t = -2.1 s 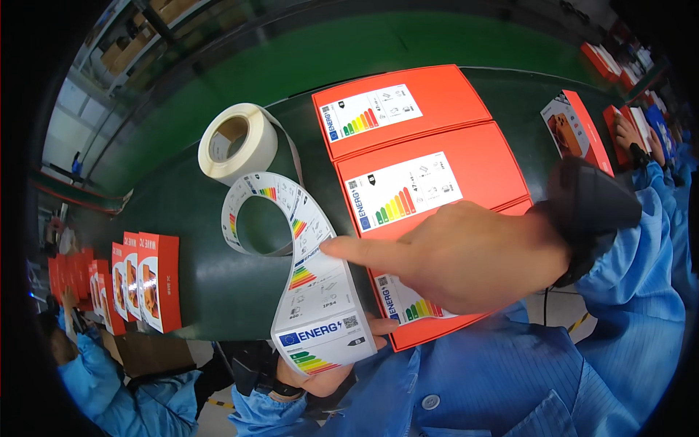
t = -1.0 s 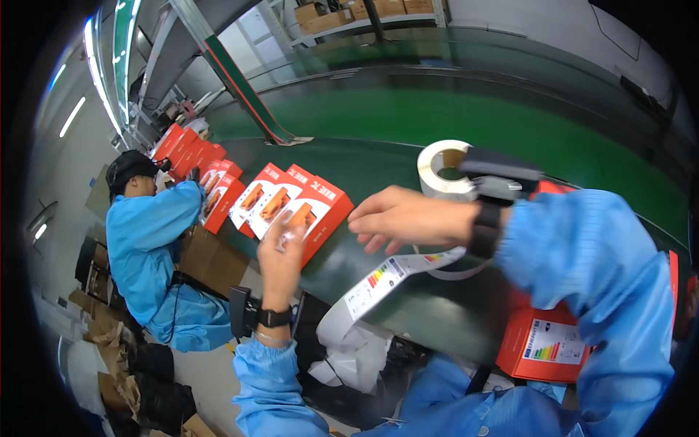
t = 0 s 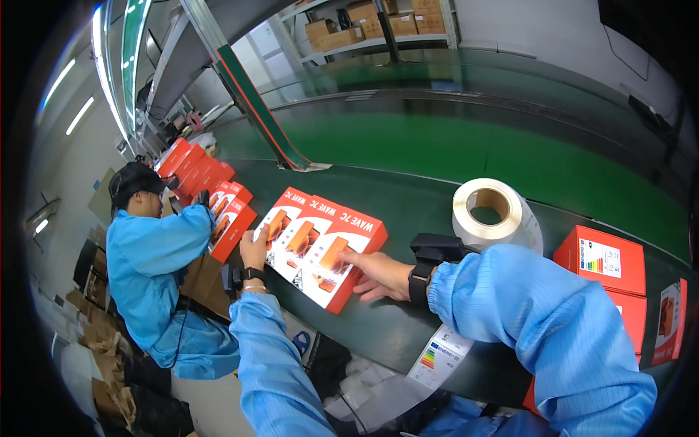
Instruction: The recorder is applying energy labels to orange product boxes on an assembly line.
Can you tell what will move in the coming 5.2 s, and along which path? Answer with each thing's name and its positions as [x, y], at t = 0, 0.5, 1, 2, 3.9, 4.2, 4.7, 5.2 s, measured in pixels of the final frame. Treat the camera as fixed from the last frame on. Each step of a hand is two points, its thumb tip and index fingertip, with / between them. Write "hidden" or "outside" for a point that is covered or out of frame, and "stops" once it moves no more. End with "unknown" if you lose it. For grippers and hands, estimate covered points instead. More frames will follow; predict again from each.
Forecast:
row of three orange product boxes: [313, 243] [326, 158] [623, 109] [621, 307] [639, 309] stops
backing strip of energy labels: [439, 358] [439, 358] [439, 358] [439, 358] [486, 370] [491, 363] [502, 234] [548, 268]
energy label sticker: hidden hidden hidden hidden [528, 424] [550, 424] [641, 221] [611, 246]
left hand: [265, 226]/[258, 234] [240, 177]/[223, 174] unknown
right hand: [338, 253]/[353, 268] [422, 140]/[402, 170] unknown

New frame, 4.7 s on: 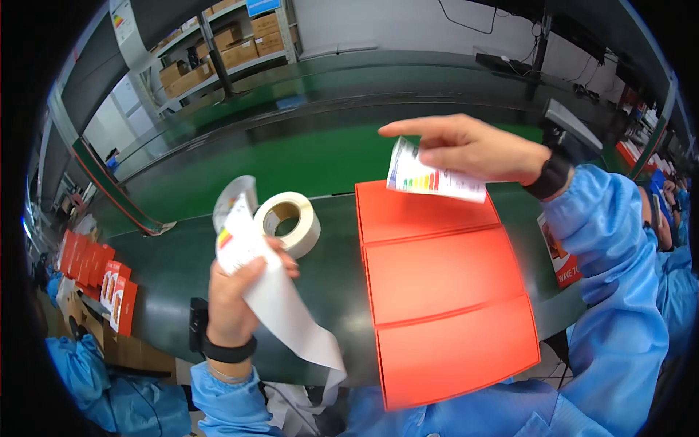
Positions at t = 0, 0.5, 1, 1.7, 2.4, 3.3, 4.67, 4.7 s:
backing strip of energy labels: [249, 251] [316, 264] [318, 271] [319, 273] [327, 242] [282, 287] [316, 308] [316, 308]
energy label sticker: [435, 175] [403, 211] [403, 213] [405, 216] [403, 210] stops
energy label sticker: hidden [318, 265] [321, 271] [322, 273] [327, 244] [324, 356] [416, 283] [416, 283]
left hand: [258, 262]/[274, 239] [354, 285]/[370, 269] [360, 286]/[375, 275] [360, 287]/[376, 276] [351, 271]/[363, 250] [251, 273]/[286, 242] [354, 343]/[366, 326] [354, 343]/[366, 326]
right hand: [424, 163]/[387, 131] [389, 195]/[350, 155] [389, 195]/[352, 156] [392, 198]/[353, 162] [412, 191]/[399, 162] [332, 322]/[312, 308] [407, 265]/[346, 235] [407, 265]/[346, 235]

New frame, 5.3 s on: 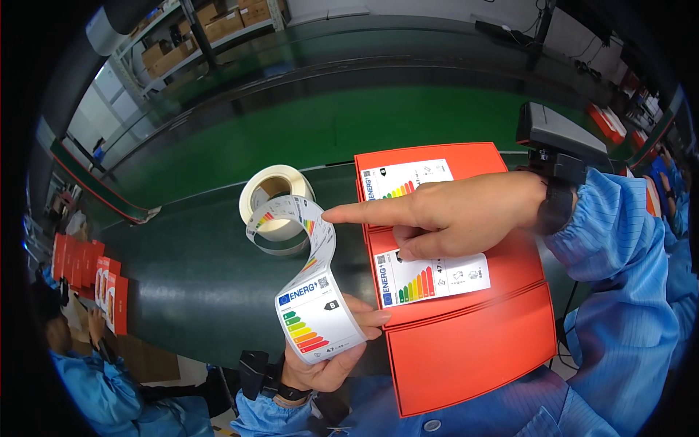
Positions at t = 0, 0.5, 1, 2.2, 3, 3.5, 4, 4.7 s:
backing strip of energy labels: [315, 300] [316, 297] [323, 289] [269, 299] [227, 278] [296, 334] [328, 340] [332, 342]
energy label sticker: [319, 318] [321, 315] [328, 308] [322, 372] [461, 419] [463, 363] [451, 360] [452, 360]
left hand: [358, 337]/[376, 321] [366, 345]/[373, 327] [363, 337]/[371, 314] [246, 309]/[294, 266] [200, 259]/[214, 231] [345, 386]/[354, 381] [368, 398]/[390, 406] [374, 399]/[393, 403]
right hand: [419, 252]/[345, 217] [415, 259]/[344, 211] [446, 347]/[406, 269] [364, 349]/[331, 342] [543, 366]/[509, 325] [445, 340]/[385, 291] [438, 337]/[375, 292] [442, 338]/[377, 292]

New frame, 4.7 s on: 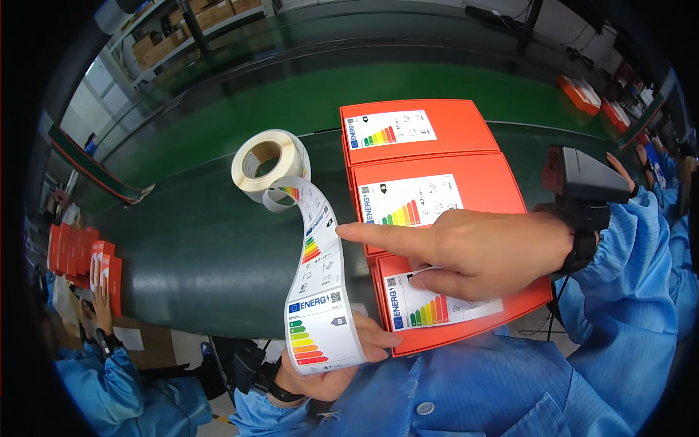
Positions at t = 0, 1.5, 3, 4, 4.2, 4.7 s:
row of three orange product boxes: [442, 201] [431, 201] [606, 175] stops
row of three orange product boxes: [105, 275] [105, 275] [105, 275] [158, 255] [152, 252] [148, 247]
backing strip of energy labels: [319, 293] [296, 293] stops
energy label sticker: [390, 129] [368, 131] hidden hidden hidden hidden
energy label sticker: [411, 201] [369, 205] hidden hidden hidden hidden
energy label sticker: [441, 298] [379, 293] hidden hidden hidden hidden
left hand: [363, 350]/[383, 353] [402, 369]/[401, 347] [410, 205]/[283, 101] [123, 251]/[100, 259] [132, 247]/[119, 263] [121, 268]/[124, 280]
right hand: [429, 275]/[361, 228] [440, 112]/[403, 126] [616, 258]/[628, 225] unknown

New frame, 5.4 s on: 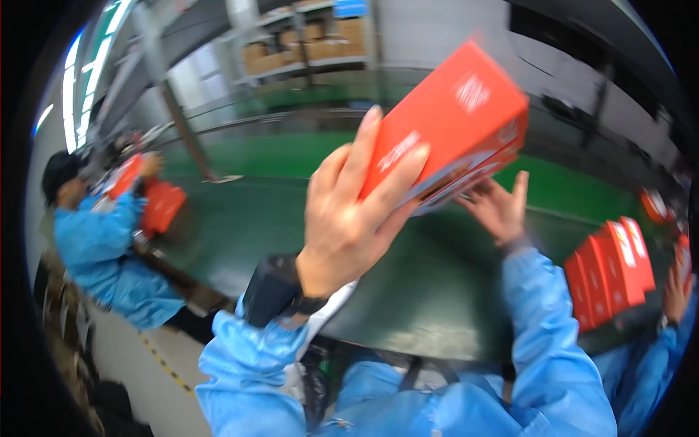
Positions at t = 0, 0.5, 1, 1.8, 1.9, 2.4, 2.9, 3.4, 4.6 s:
row of three orange product boxes: [453, 142] [469, 279] [458, 276] stops
backing strip of energy labels: [335, 296] [335, 296] [335, 296] [335, 296] [335, 296] [339, 294] [278, 244] [316, 290] [368, 280]
left hand: [402, 200]/[425, 155] [434, 370]/[455, 363] [439, 362]/[450, 319] [412, 288]/[396, 247] [374, 302]/[358, 263] [325, 318]/[324, 303] [237, 281]/[247, 290] [282, 319]/[260, 283] [351, 333]/[359, 327]
right hand: [525, 172]/[473, 169] [508, 206]/[487, 212] [525, 221]/[516, 218] [518, 272]/[521, 253] [536, 266]/[536, 248] [401, 225]/[390, 215] [365, 246]/[363, 247] [374, 233]/[377, 232] [374, 332]/[370, 294]

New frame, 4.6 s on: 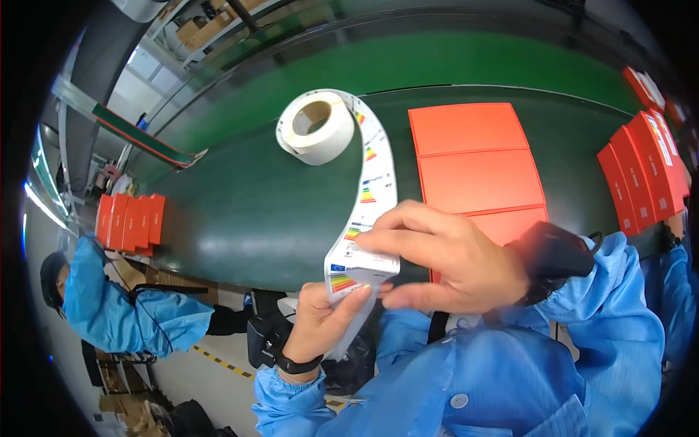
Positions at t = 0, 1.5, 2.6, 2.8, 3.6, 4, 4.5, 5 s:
backing strip of energy labels: [366, 219] [336, 203] [362, 141] [371, 143] [384, 144] [385, 143] [387, 147] [392, 146]
energy label sticker: [360, 273] hidden [458, 124] [450, 125] [448, 127] [449, 127] [448, 138] [451, 110]
left hand: [364, 293]/[373, 281] [295, 180]/[336, 172] [382, 180]/[392, 171] [402, 181]/[408, 171] [417, 188]/[426, 179] [418, 191]/[419, 172] [415, 190]/[419, 175] [412, 204]/[417, 189]
right hand: [389, 296]/[370, 245] [487, 237]/[477, 180] [451, 117]/[420, 94] [443, 119]/[410, 92] [439, 121]/[406, 90] [438, 121]/[404, 91] [462, 115]/[449, 91] [420, 178]/[406, 143]

